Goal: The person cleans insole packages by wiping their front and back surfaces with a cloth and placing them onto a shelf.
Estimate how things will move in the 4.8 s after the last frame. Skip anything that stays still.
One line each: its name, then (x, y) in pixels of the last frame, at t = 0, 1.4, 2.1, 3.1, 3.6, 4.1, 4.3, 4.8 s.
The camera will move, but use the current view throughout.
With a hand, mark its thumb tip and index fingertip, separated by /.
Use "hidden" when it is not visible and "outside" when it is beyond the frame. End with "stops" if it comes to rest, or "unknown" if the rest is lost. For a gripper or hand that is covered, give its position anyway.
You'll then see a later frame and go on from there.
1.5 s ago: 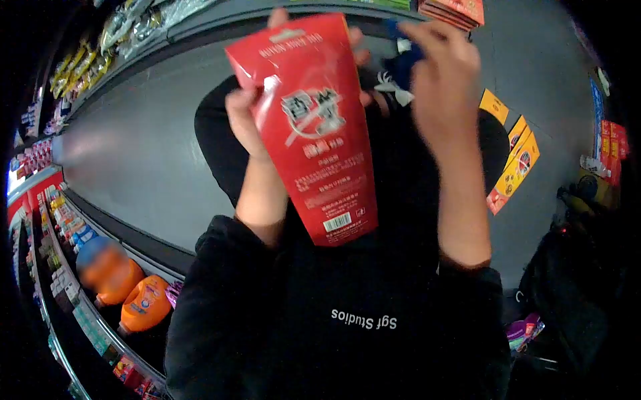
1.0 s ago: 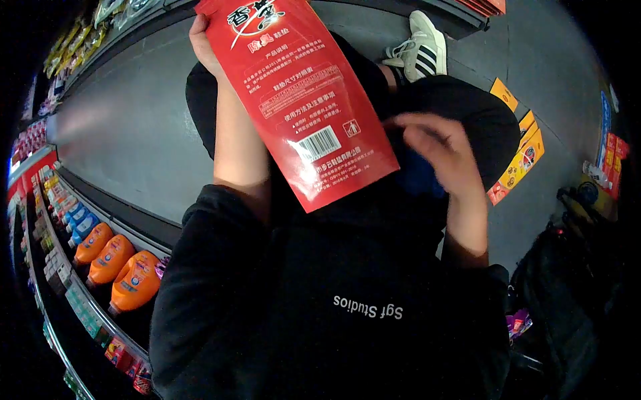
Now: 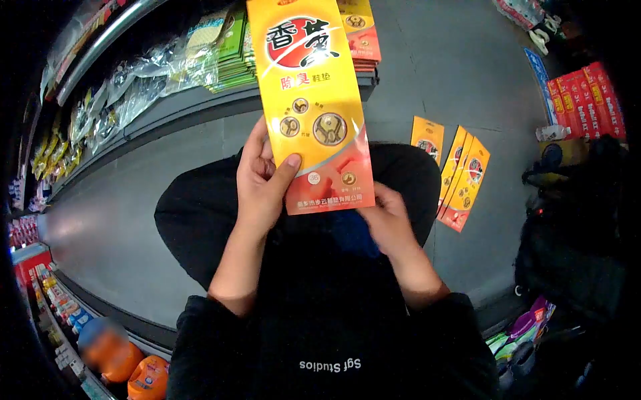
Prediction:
yellow and red insole package: (314, 102) (344, 14) (344, 11) (325, 12) stops
blue cloth: (354, 232) (393, 69) (404, 34) (447, 82) (462, 210) (466, 210) (470, 210) (496, 219)
yellow and red insole package: (467, 186) (467, 186) (467, 186) (467, 186) (467, 186) (476, 180) (479, 179) (522, 167)
left hand: (293, 152)/(267, 113) (319, 27)/(314, 15) outside (366, 15)/(359, 13) (427, 144)/(419, 148) (459, 185)/(457, 174) (452, 180)/(449, 169) (492, 133)/(484, 135)
right hand: (349, 196)/(342, 185) (381, 47)/(381, 45) (383, 2)/(387, 7) (433, 50)/(438, 56) (465, 187)/(469, 192) (469, 193)/(474, 198) (471, 191)/(472, 193) (498, 193)/(493, 184)

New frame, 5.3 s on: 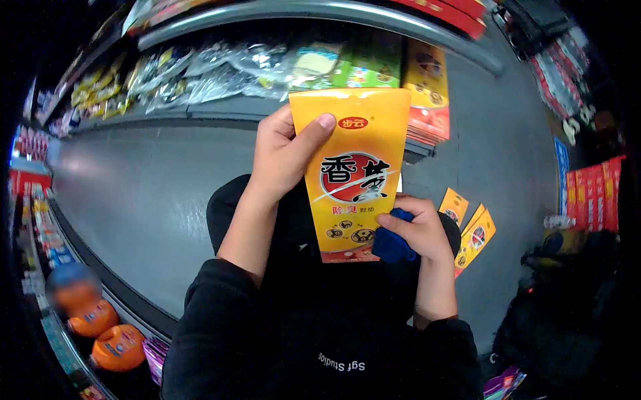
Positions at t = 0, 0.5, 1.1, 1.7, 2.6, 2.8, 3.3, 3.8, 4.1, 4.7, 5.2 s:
blue cloth: (395, 240) (430, 176) (491, 161) (399, 163) (403, 173) (404, 176) (413, 182) (415, 187) (422, 188) (482, 203) (445, 196)
yellow and red insole package: (351, 185) (382, 200) (387, 220) (379, 236) (380, 244) (378, 243) (378, 246) (386, 242) (385, 241) (395, 227) (384, 237)
left hand: (327, 116)/(334, 108) (363, 139)/(369, 130) (380, 153)/(383, 143) (393, 185)/(394, 183) (400, 194)/(393, 188) (397, 195)/(391, 191) (403, 200)/(395, 195) (412, 201)/(405, 198) (414, 202)/(402, 206) (400, 174)/(402, 174) (386, 168)/(393, 163)
right hand: (379, 220)/(375, 210) (431, 184)/(453, 149) (499, 141)/(507, 130) (414, 179)/(394, 150) (392, 180)/(395, 158) (399, 181)/(403, 160) (413, 186)/(413, 161) (409, 187)/(414, 173) (419, 167)/(424, 165) (498, 180)/(496, 168) (435, 207)/(438, 183)

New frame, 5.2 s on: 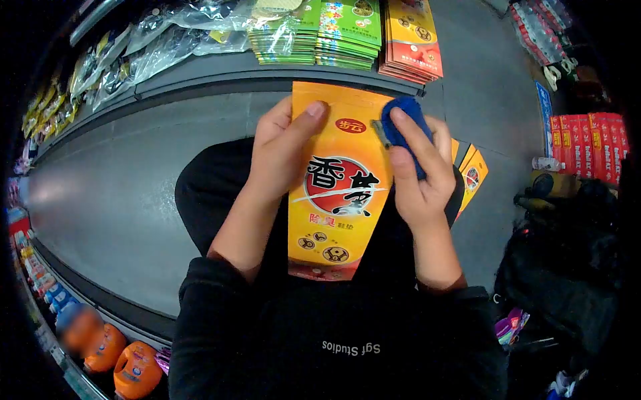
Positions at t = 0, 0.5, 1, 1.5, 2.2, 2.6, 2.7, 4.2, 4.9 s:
blue cloth: (405, 132) (408, 176) (392, 174) (432, 183) (373, 210) (395, 200) (398, 195) (473, 123) (441, 135)
yellow and red insole package: (338, 190) (342, 187) (335, 186) (329, 176) (322, 173) (351, 156) (353, 155) (376, 176) (353, 160)
left hand: (316, 104)/(330, 97) (320, 98)/(333, 90) (319, 101)/(328, 96) (296, 86)/(311, 80) (291, 83)/(305, 79) (361, 138)/(357, 122) (361, 144)/(358, 127) (379, 179)/(373, 135) (358, 142)/(345, 106)
right hand: (391, 148)/(393, 114) (413, 177)/(409, 151) (391, 139)/(384, 147) (439, 147)/(430, 140) (360, 187)/(355, 180) (390, 166)/(380, 162) (391, 166)/(385, 158) (481, 109)/(488, 105) (468, 105)/(468, 94)

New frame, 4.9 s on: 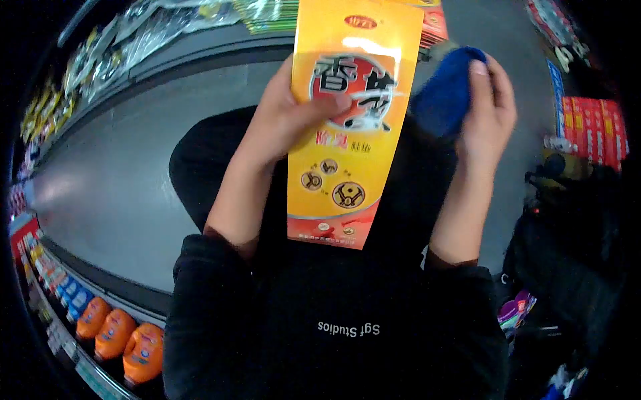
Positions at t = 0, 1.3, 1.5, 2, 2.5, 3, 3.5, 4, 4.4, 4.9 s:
blue cloth: (446, 95) (402, 185) (393, 191) (344, 186) (302, 149) (362, 140) (357, 135) (342, 157) (336, 157) (340, 162)
yellow and red insole package: (346, 120) (303, 95) (284, 77) (239, 74) (228, 88) (227, 86) (233, 81) (217, 85) (239, 75) (243, 72)
left hand: (350, 100)/(336, 64) (260, 35)/(265, 28) (230, 42)/(230, 35) (169, 93)/(268, 19) (158, 91)/(251, 19) (164, 88)/(252, 18) (168, 90)/(261, 18) (168, 117)/(243, 13) (181, 101)/(272, 20) (185, 81)/(277, 15)
right hand: (474, 62)/(473, 52) (403, 163)/(392, 137) (402, 159)/(388, 133) (345, 128)/(331, 112) (309, 144)/(298, 124) (377, 119)/(383, 94) (375, 112)/(370, 95) (359, 118)/(355, 111) (336, 118)/(337, 119) (344, 123)/(339, 133)

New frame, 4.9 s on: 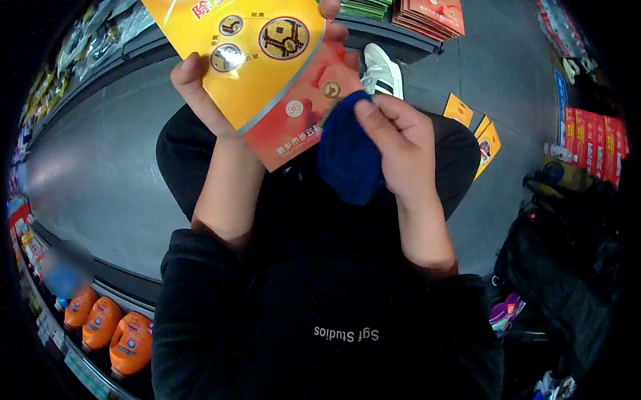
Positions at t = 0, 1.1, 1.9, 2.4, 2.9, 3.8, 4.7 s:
blue cloth: (350, 150) (346, 159) (313, 180) (327, 204) (392, 190) hidden (391, 204)
yellow and red insole package: (248, 38) (242, 52) (256, 49) (255, 46) (313, 54) (329, 24) (262, 3)
left hand: (179, 42)/outside (167, 64)/outside (187, 58)/outside (182, 56)/outside (226, 45)/(314, 14) (344, 80)/(356, 18) (193, 45)/(336, 8)
right hand: (358, 108)/(350, 118) (363, 99)/(344, 99) (326, 127)/(317, 116) (315, 177)/(320, 166) (371, 169)/(376, 152) (363, 176)/(378, 180) (395, 171)/(410, 143)

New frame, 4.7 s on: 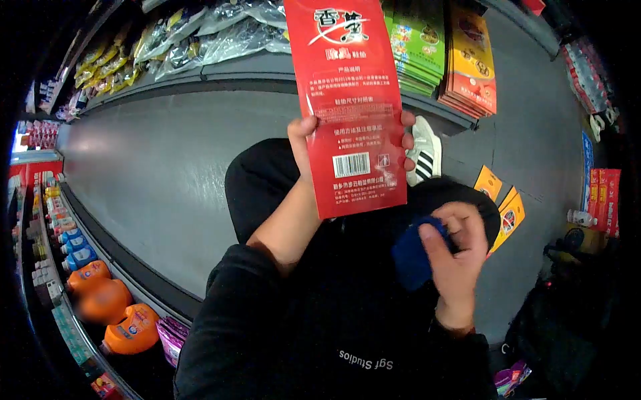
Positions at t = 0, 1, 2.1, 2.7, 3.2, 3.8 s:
blue cloth: (416, 254) (355, 229) (429, 235) (435, 251) (491, 233) (511, 124)
yellow and red insole package: (349, 90) (366, 119) (392, 95) (444, 151) (485, 141) (486, 61)
left hand: (298, 109)/(397, 101) (314, 118)/(402, 114) (330, 152)/(430, 130) (426, 180)/(423, 137) (460, 146)/(462, 119) (474, 48)/(465, 39)
right hand: (422, 230)/(436, 210) (362, 214)/(373, 207) (441, 208)/(441, 203) (433, 222)/(441, 211) (499, 184)/(498, 185) (504, 86)/(505, 98)

